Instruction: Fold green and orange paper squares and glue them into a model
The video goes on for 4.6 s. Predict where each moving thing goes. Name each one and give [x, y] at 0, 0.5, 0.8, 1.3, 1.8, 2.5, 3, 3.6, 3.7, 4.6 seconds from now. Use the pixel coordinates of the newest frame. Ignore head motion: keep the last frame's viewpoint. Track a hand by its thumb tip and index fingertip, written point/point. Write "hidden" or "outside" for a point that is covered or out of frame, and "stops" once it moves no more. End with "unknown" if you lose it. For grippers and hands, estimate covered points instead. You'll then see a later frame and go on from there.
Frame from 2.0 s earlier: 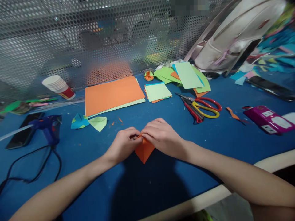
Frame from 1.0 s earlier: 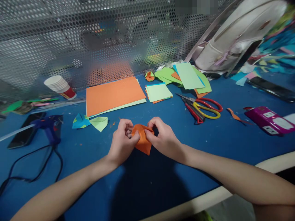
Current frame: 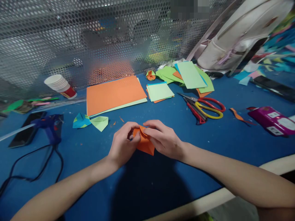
left hand: [138, 132]/[140, 130] [138, 133]/[139, 128] [139, 133]/[138, 128] [140, 133]/[139, 127] [141, 133]/[137, 127] [141, 135]/[141, 130] [141, 136]/[143, 131] [142, 137]/[144, 129] [142, 137]/[144, 129] [138, 133]/[139, 134]

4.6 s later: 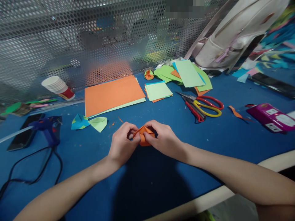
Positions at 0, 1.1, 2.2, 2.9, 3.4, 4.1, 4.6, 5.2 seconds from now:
folded orange paper: [143, 136] [144, 135] [144, 137] [144, 139] [144, 139] [145, 142] [145, 140] [140, 129]
left hand: [136, 133]/[137, 134] [138, 134]/[139, 132] [136, 135]/[141, 133] [138, 136]/[140, 138] [139, 137]/[140, 140] [139, 139]/[141, 144] [140, 136]/[140, 139] [139, 129]/[133, 131]
right hand: [146, 132]/[144, 131] [146, 132]/[141, 133] [149, 134]/[147, 139] [145, 134]/[144, 136] [146, 135]/[144, 136] [144, 141]/[145, 142] [145, 135]/[145, 138] [143, 137]/[144, 130]

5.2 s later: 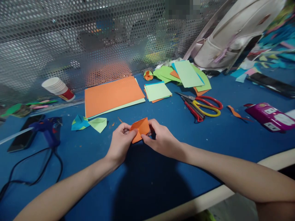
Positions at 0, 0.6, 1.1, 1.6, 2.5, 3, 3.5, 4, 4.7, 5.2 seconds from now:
folded orange paper: [140, 130] [142, 133] [140, 134] [142, 137] [141, 139] [141, 137] [141, 135] [142, 132] [146, 135] [143, 137]
left hand: [138, 129]/[133, 131] [143, 133]/[139, 131] [143, 135]/[139, 134] [144, 133]/[141, 134] [141, 132]/[142, 135] [136, 127]/[142, 129] [142, 131]/[142, 128] [141, 129]/[141, 127] [144, 131]/[144, 129] [139, 127]/[143, 130]
right hand: [143, 137]/[144, 130] [147, 133]/[144, 128] [143, 133]/[143, 127] [147, 130]/[145, 132] [148, 131]/[140, 133] [147, 134]/[141, 133] [148, 131]/[140, 130] [148, 132]/[142, 124] [149, 127]/[145, 130] [147, 131]/[142, 130]

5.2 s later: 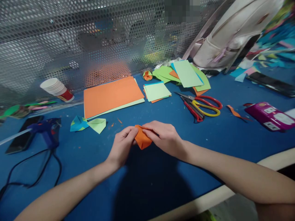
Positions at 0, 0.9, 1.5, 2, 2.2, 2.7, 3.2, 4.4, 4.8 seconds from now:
left hand: [138, 128]/[142, 131] [138, 129]/[140, 130] [139, 129]/[139, 129] [137, 128]/[139, 129] [139, 129]/[139, 130] [141, 132]/[140, 131] stops
right hand: [146, 131]/[141, 131] [147, 134]/[140, 135] [147, 137]/[140, 134] [146, 138]/[139, 134] [147, 138]/[138, 134] [145, 133]/[142, 128] [145, 133]/[144, 133] [146, 132]/[145, 134] [146, 132]/[146, 136]

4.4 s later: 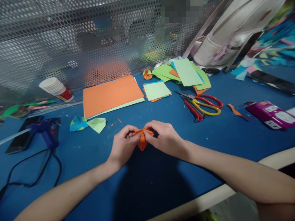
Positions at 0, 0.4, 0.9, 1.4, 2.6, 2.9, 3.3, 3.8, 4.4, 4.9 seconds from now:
left hand: [142, 133]/[140, 133] [141, 133]/[140, 134] [141, 135]/[140, 133] [142, 134]/[140, 134] [141, 137]/[139, 138] [136, 136]/[135, 135] [140, 136]/[139, 136] [141, 138]/[139, 141] [141, 138]/[139, 140] [140, 136]/[135, 138]
right hand: [146, 131]/[145, 134] [146, 132]/[146, 135] [146, 130]/[145, 134] [145, 134]/[142, 134] [143, 139]/[139, 137] [143, 139]/[138, 130] [144, 136]/[140, 129] [143, 134]/[141, 137] [143, 135]/[142, 137] [142, 135]/[141, 132]

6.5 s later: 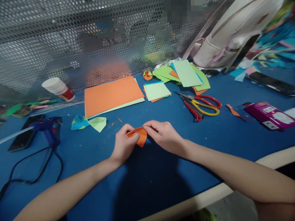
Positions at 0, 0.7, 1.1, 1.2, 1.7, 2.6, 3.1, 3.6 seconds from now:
folded orange paper: [140, 136] [144, 134] [145, 136] [145, 135] [146, 137] [145, 137] [142, 140] [145, 144]
left hand: [136, 133]/[135, 136] [140, 130]/[143, 134] [141, 131]/[143, 138] [141, 131]/[143, 138] [143, 133]/[144, 140] [144, 132]/[144, 136] [146, 135]/[140, 140] [149, 137]/[142, 143]
right hand: [145, 128]/[141, 128] [147, 127]/[145, 132] [147, 128]/[144, 134] [146, 128]/[144, 133] [147, 128]/[142, 133] [147, 130]/[144, 134] [144, 132]/[140, 135] [144, 131]/[142, 136]

